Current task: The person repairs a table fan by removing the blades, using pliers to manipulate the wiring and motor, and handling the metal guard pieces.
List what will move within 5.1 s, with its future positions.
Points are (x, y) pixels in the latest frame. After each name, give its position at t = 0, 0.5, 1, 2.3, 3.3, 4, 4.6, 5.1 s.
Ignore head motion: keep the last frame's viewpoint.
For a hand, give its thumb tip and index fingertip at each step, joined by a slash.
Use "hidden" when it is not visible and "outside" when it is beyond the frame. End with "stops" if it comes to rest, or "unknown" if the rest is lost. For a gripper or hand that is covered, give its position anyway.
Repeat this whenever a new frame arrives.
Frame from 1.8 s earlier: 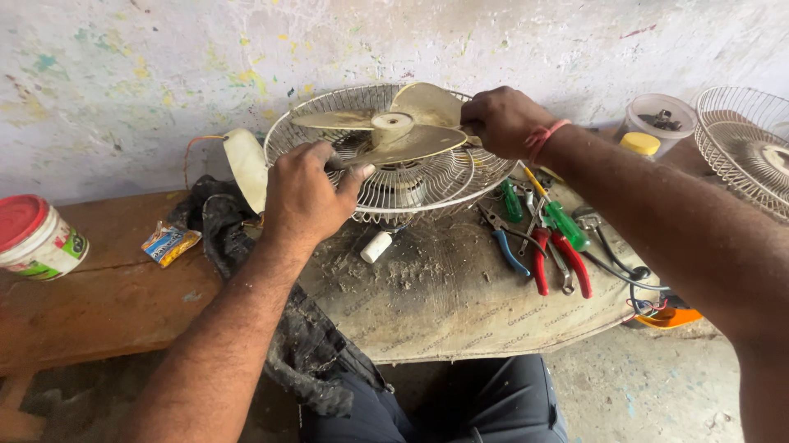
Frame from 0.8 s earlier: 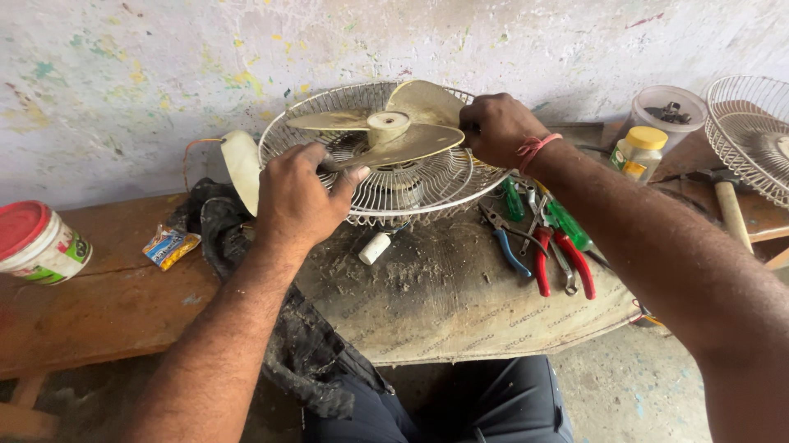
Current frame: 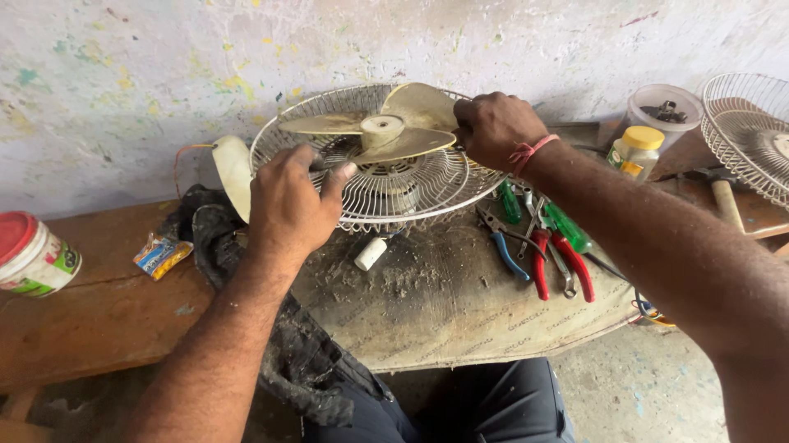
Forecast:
right hand: (461, 126)/(469, 128) (463, 129)/(463, 124) (461, 129)/(461, 124) (466, 125)/(468, 132) (471, 138)/(462, 130) (446, 123)/(466, 118) (446, 118)/(461, 111) (460, 118)/(463, 121)

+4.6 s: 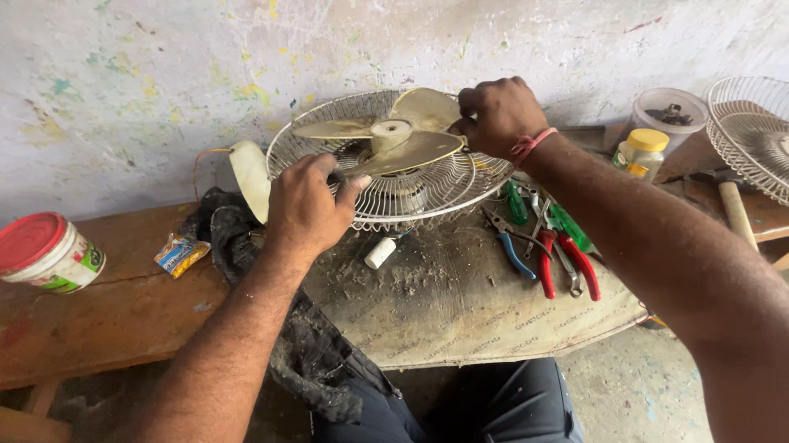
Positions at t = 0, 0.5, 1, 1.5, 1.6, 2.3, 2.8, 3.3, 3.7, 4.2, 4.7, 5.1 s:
right hand: (452, 124)/(466, 117) (466, 124)/(469, 127) (466, 135)/(463, 140) (471, 138)/(470, 139) (469, 138)/(470, 135) (450, 115)/(459, 110) (468, 127)/(473, 133) (477, 137)/(471, 136) (473, 139)/(465, 124) (455, 124)/(465, 121) (468, 131)/(468, 137) (478, 138)/(467, 128)

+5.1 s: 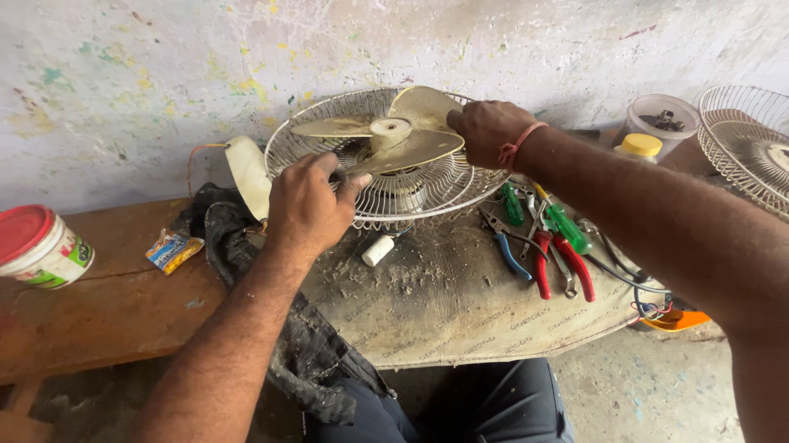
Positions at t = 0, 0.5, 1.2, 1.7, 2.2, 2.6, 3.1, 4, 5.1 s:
left hand: (367, 178)/(338, 171) (369, 178)/(340, 163) (364, 181)/(337, 173) (367, 180)/(337, 174) (365, 181)/(336, 179) (366, 180)/(337, 171) (366, 181)/(337, 172) (366, 182)/(338, 178) (377, 190)/(336, 187)
right hand: (476, 138)/(464, 127) (455, 113)/(459, 114) (471, 134)/(461, 142) (468, 143)/(465, 134) (455, 130)/(461, 131) (461, 137)/(464, 141) (459, 134)/(460, 136) (467, 144)/(466, 136) (518, 220)/(500, 199)

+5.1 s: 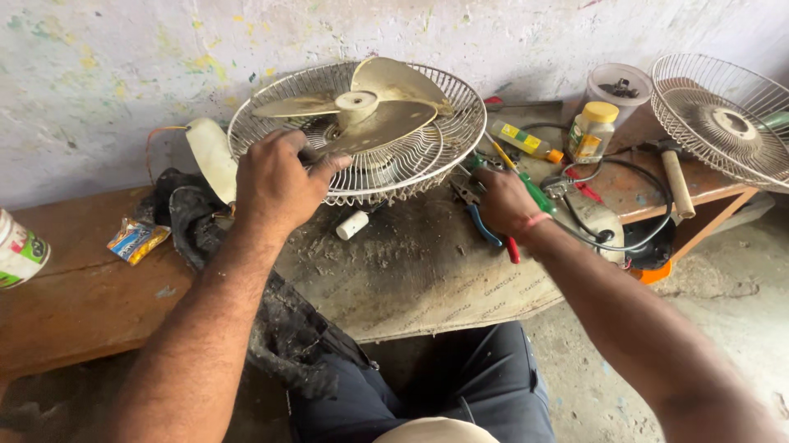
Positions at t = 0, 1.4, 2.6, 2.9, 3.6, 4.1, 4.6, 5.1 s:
blue-handled pliers: (476, 213) (463, 158) (398, 140) (389, 151) (390, 146) (388, 146) (382, 147) (391, 144)
left hand: (349, 163)/(306, 161) (354, 154)/(314, 157) (349, 138)/(309, 144) (349, 136)/(310, 141) (347, 137)/(304, 141) (348, 137)/(309, 151) (344, 138)/(306, 135) (348, 138)/(308, 147)
right hand: (489, 192)/(472, 172) (508, 176)/(517, 166) (431, 152)/(442, 159) (421, 162)/(437, 165) (418, 163)/(437, 161) (416, 159)/(435, 168) (410, 159)/(427, 165) (424, 155)/(443, 162)

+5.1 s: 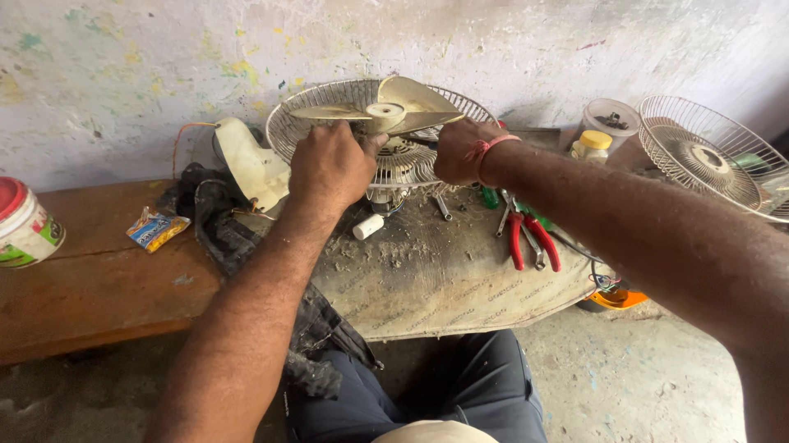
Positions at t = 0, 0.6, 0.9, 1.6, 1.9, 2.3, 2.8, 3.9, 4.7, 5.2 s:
cream three-blade fan propeller: (386, 112) (389, 113) (390, 114) (387, 112) (385, 114) (390, 114) (391, 114) (388, 114) (392, 117) (401, 118)
table fan body with white wire guard: (387, 148) (391, 146) (392, 148) (385, 146) (382, 147) (387, 147) (390, 148) (388, 147) (393, 151) (407, 148)
blue-handled pliers: (428, 143) (427, 142) (423, 143) (414, 136) (424, 143) (432, 144) (431, 144) (418, 138) (429, 149) (509, 139)
left hand: (386, 138)/(346, 146) (389, 139)/(350, 143) (390, 139)/(351, 144) (387, 132)/(357, 146) (392, 128)/(360, 152) (394, 135)/(359, 145) (393, 140)/(359, 150) (392, 134)/(359, 153) (392, 139)/(359, 160) (408, 170)/(380, 149)
right hand: (447, 160)/(462, 168) (444, 160)/(457, 169) (439, 160)/(451, 166) (440, 161)/(450, 166) (443, 162)/(455, 171) (449, 161)/(459, 164) (447, 163)/(458, 164) (445, 163)/(450, 160) (450, 159)/(462, 167) (538, 160)/(547, 164)

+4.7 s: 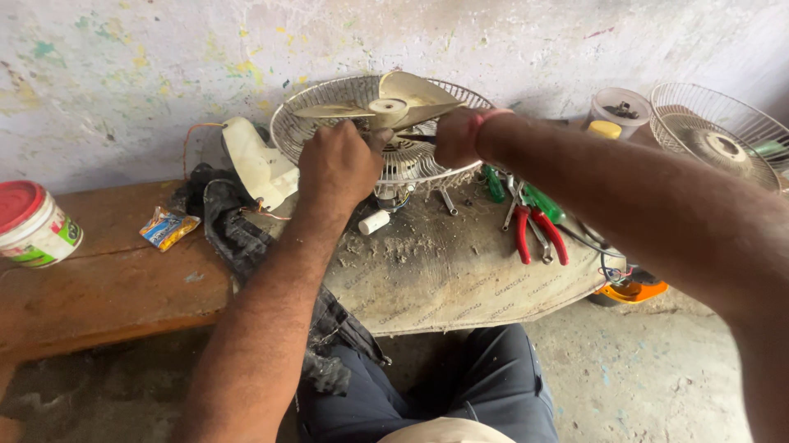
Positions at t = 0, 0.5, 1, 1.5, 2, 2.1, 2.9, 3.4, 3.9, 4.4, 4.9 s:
cream three-blade fan propeller: (388, 108) (397, 109) (392, 117) (391, 116) (401, 105) (405, 104) (401, 107) (400, 106) (392, 109) (400, 105) (397, 111)
blue-handled pliers: (427, 139) (507, 123) (490, 209) (485, 196) stops
small steel socket wrench: (448, 202) (448, 202) (448, 202) (448, 202) (448, 202) (448, 202) (448, 202) (448, 202) (457, 199) (467, 196) (527, 156)
left hand: (389, 131)/(358, 152) (406, 161)/(378, 141) (404, 132)/(376, 113) (401, 129)/(374, 88) (414, 132)/(404, 96) (420, 183)/(410, 109) (404, 143)/(382, 133) (413, 145)/(383, 129) (407, 175)/(382, 150) (393, 142)/(368, 135) (391, 136)/(357, 126)
right hand: (449, 148)/(461, 156) (537, 145)/(547, 150) (474, 241)/(486, 235) (463, 238)/(473, 216) (462, 234)/(474, 218) (463, 234)/(474, 218) (463, 231)/(468, 212) (483, 189)/(494, 187) (447, 208)/(454, 215) (456, 213)/(466, 206) (548, 191)/(540, 179)

